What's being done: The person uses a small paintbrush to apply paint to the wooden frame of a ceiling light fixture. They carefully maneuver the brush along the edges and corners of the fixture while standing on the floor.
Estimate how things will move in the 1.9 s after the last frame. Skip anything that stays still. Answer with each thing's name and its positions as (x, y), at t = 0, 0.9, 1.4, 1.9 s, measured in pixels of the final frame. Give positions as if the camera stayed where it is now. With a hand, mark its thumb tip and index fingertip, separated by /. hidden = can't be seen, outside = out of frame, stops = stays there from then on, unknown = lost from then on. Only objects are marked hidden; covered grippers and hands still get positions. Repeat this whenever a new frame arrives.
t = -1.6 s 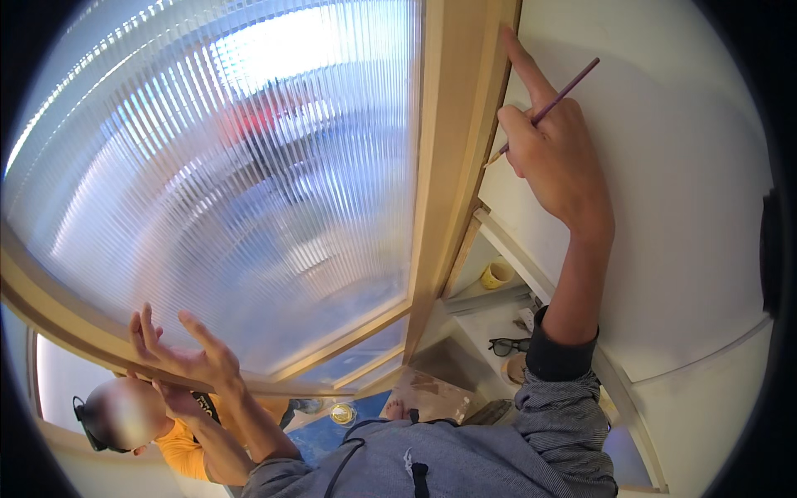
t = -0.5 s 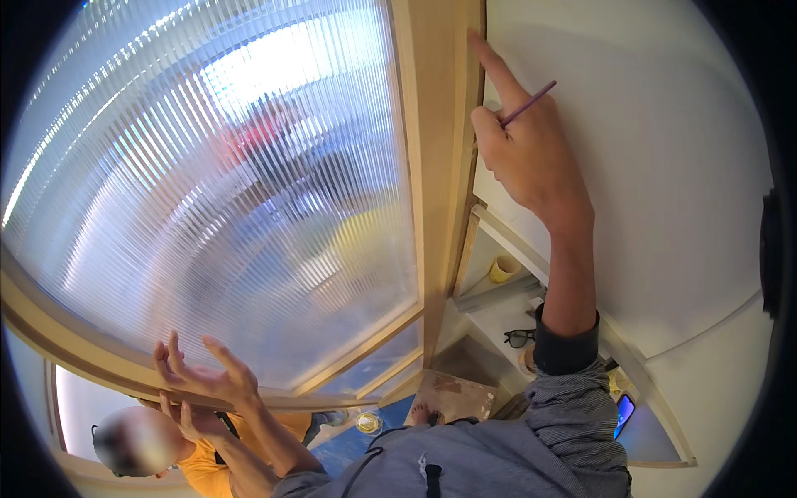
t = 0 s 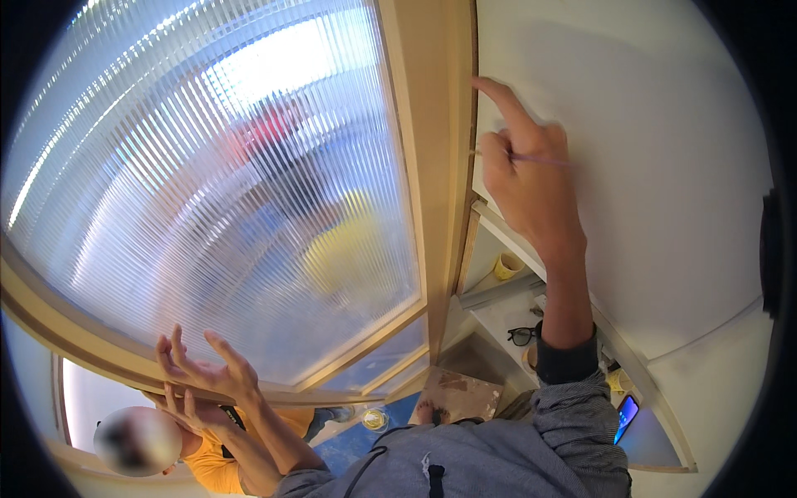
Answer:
thin purple-handled paintbrush: (523, 158) (561, 329) (563, 370) (573, 348)
left hand: (204, 333)/(177, 326) (125, 363)/(92, 373) (73, 332)/(62, 328) (79, 323)/(67, 325)
right hand: (502, 143)/(476, 89) (458, 346)/(444, 337) (543, 359)/(538, 354) (557, 347)/(555, 346)

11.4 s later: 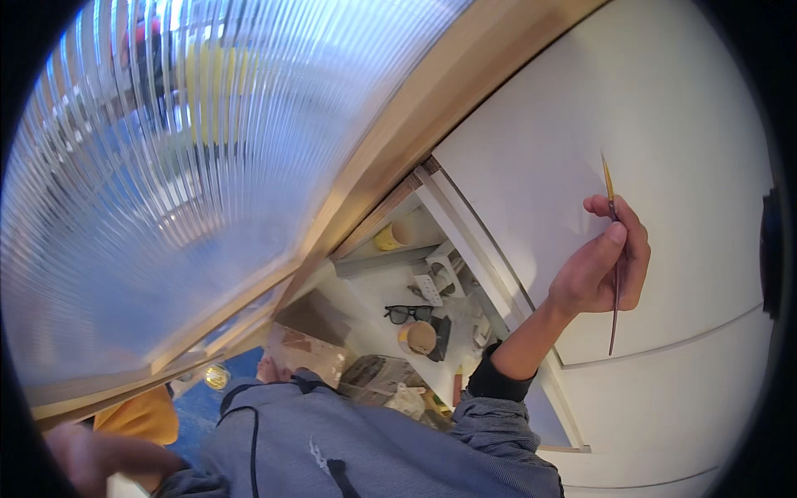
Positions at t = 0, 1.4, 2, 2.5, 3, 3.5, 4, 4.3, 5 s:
right hand: (618, 216)/(623, 189) (604, 217)/(620, 202) (605, 217)/(618, 200) (608, 224)/(621, 201) stops

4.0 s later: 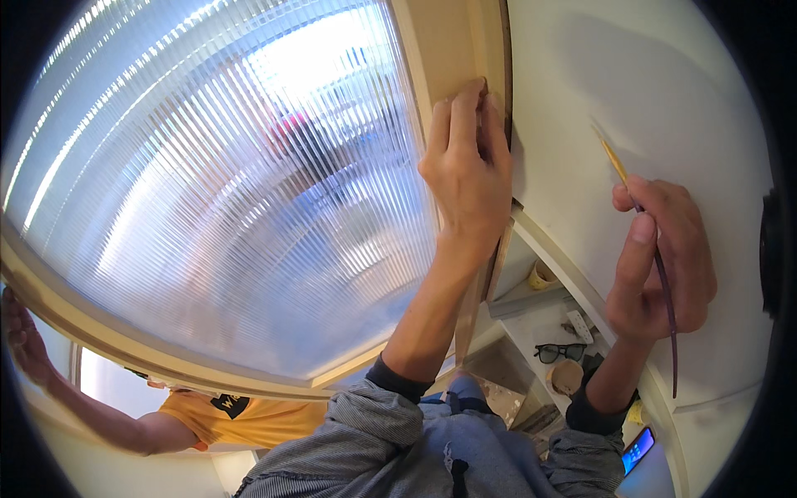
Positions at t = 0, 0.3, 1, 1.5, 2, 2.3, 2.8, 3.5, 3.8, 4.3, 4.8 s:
left hand: (490, 104)/(483, 93) (488, 105)/(484, 94) (487, 107)/(485, 97) (487, 104)/(484, 95) (482, 101)/(478, 91) (484, 103)/(481, 92) (477, 108)/(480, 100) (470, 108)/(472, 99) (481, 111)/(482, 104) stops
right hand: (649, 213)/(644, 173) (650, 210)/(641, 173) (649, 213)/(640, 172) (651, 211)/(641, 171) (647, 205)/(638, 165) (649, 204)/(637, 161) (646, 202)/(636, 157) (639, 193)/(624, 153) (649, 207)/(639, 166) stops

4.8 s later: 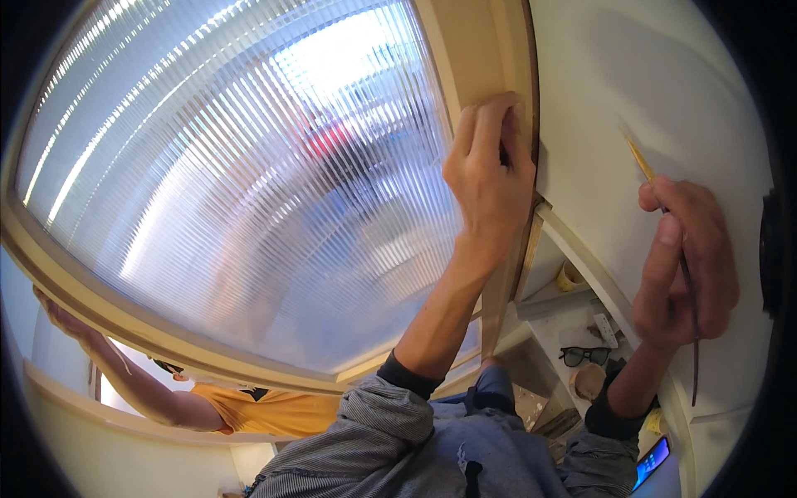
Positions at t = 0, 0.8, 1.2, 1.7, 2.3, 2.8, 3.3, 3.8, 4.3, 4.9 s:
thin purple-handled paintbrush: (681, 255) (671, 236) (584, 268) hidden hidden hidden (409, 275) (413, 274) (411, 272) hidden
left hand: (512, 110)/(508, 108) (508, 121)/(508, 113) (529, 274)/(563, 241) (428, 302)/(433, 298) (419, 300)/(416, 293) stops
right hand: (677, 215)/(667, 174) (661, 203)/(655, 164) (561, 263)/(574, 246) (570, 192)/(571, 174) (512, 99)/(534, 109) (524, 103)/(538, 108) (546, 113)/(553, 101) (558, 105)/(529, 83) (570, 126)/(536, 94) (571, 133)/(535, 100)

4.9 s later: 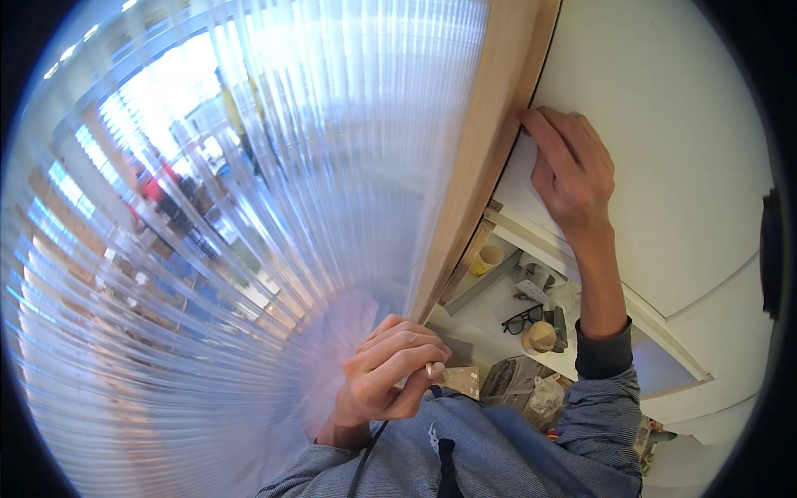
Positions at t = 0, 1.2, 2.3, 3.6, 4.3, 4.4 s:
right hand: (547, 142)/(532, 114) (546, 142)/(533, 115) (548, 133)/(535, 108) (548, 138)/(533, 115) (545, 130)/(554, 126) (543, 128)/(556, 128)

